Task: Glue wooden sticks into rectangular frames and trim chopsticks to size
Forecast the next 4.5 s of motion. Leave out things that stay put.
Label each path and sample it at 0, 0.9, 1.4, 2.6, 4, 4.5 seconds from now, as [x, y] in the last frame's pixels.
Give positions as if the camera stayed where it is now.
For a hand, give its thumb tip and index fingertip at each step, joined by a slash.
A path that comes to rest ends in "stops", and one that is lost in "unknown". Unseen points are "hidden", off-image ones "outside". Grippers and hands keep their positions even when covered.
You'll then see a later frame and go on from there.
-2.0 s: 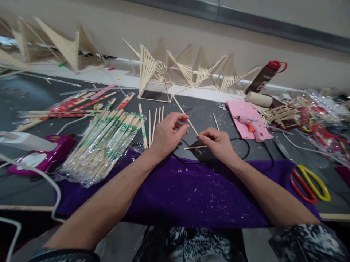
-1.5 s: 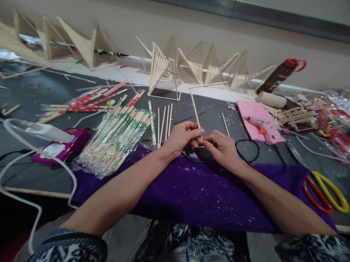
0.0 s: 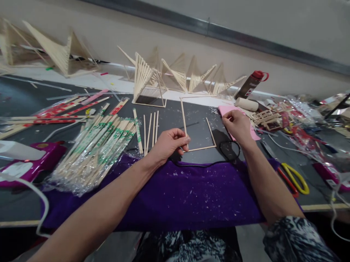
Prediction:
L-shaped wooden stick piece: [183, 116] [179, 114] [181, 116] [165, 109] stops
pink hot glue gun: [241, 125] [245, 128] [248, 122] [202, 136] stops
left hand: [192, 139]/[187, 140] [189, 136]/[186, 134] [189, 136]/[186, 136] [178, 128]/[177, 127] stops
right hand: [226, 118]/[224, 118] [246, 129]/[250, 131] [248, 129]/[250, 132] [211, 139]/[208, 147] [210, 139]/[215, 150] [209, 142]/[213, 150]

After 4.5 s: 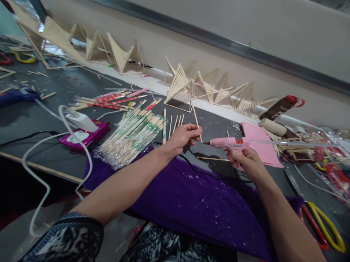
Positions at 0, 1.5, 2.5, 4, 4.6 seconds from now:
L-shaped wooden stick piece: [195, 114] [200, 118] [203, 122] [203, 126] [201, 126]
L-shaped wooden stick piece: [220, 160] [220, 160] [220, 160] [232, 143] [232, 143]
pink hot glue gun: [229, 146] [262, 132] [262, 147] stops
left hand: [204, 131]/[202, 132] [207, 134]/[204, 133] [206, 139]/[205, 138] [204, 143]/[203, 143] [203, 143]/[202, 143]
right hand: [231, 153]/[233, 162] [262, 139]/[260, 143] [238, 149]/[235, 146] [216, 156]/[214, 156] [216, 156]/[213, 157]

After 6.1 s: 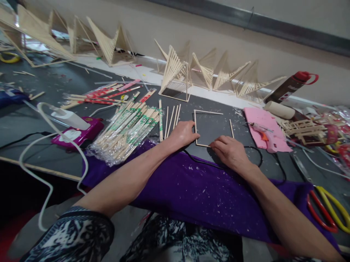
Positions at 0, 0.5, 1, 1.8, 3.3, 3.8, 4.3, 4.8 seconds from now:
L-shaped wooden stick piece: [195, 122] [196, 124] [196, 124] [196, 124] [196, 115] stops
left hand: [198, 136]/[195, 127] [197, 136]/[196, 127] [197, 137]/[196, 128] [198, 132]/[197, 130] [220, 113]/[220, 113] [219, 115]/[218, 116] [221, 115]/[219, 116] [222, 113]/[218, 115]
right hand: [214, 148]/[211, 147] [214, 147]/[211, 147] [215, 146]/[211, 147] [212, 148]/[209, 147] [233, 130]/[234, 125] [231, 132]/[230, 127] [231, 132]/[230, 129] [270, 134]/[276, 141]

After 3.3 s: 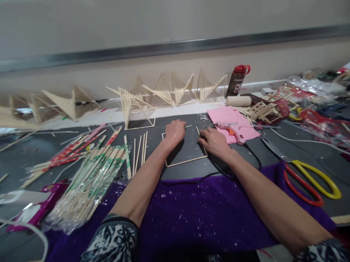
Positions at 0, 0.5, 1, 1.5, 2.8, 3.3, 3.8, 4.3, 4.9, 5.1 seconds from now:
pink hot glue gun: [232, 130] [232, 130] [232, 130] [233, 129] [217, 122] [214, 122] [214, 122] [215, 122] [223, 121] [225, 119]
right hand: [199, 139]/[200, 133] [199, 141]/[198, 137] [199, 142]/[198, 139] [235, 129]/[244, 132] [215, 126]/[216, 127] [211, 125]/[213, 130] [211, 126]/[215, 129] [212, 126]/[215, 129] [219, 122]/[222, 125] [226, 119]/[228, 122]

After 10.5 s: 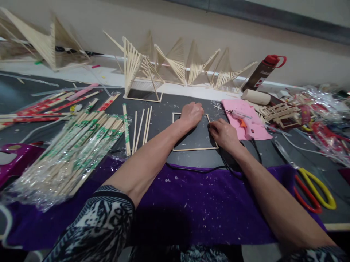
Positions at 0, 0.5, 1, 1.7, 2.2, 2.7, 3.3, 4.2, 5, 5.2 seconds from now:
right hand: [212, 129]/[209, 126] [212, 129]/[209, 127] [212, 128]/[209, 126] [212, 128]/[209, 126] [212, 129]/[209, 126] [220, 124]/[216, 122] [212, 114]/[213, 115] [218, 112]/[217, 113] [215, 116]/[215, 117] [219, 106]/[217, 108]

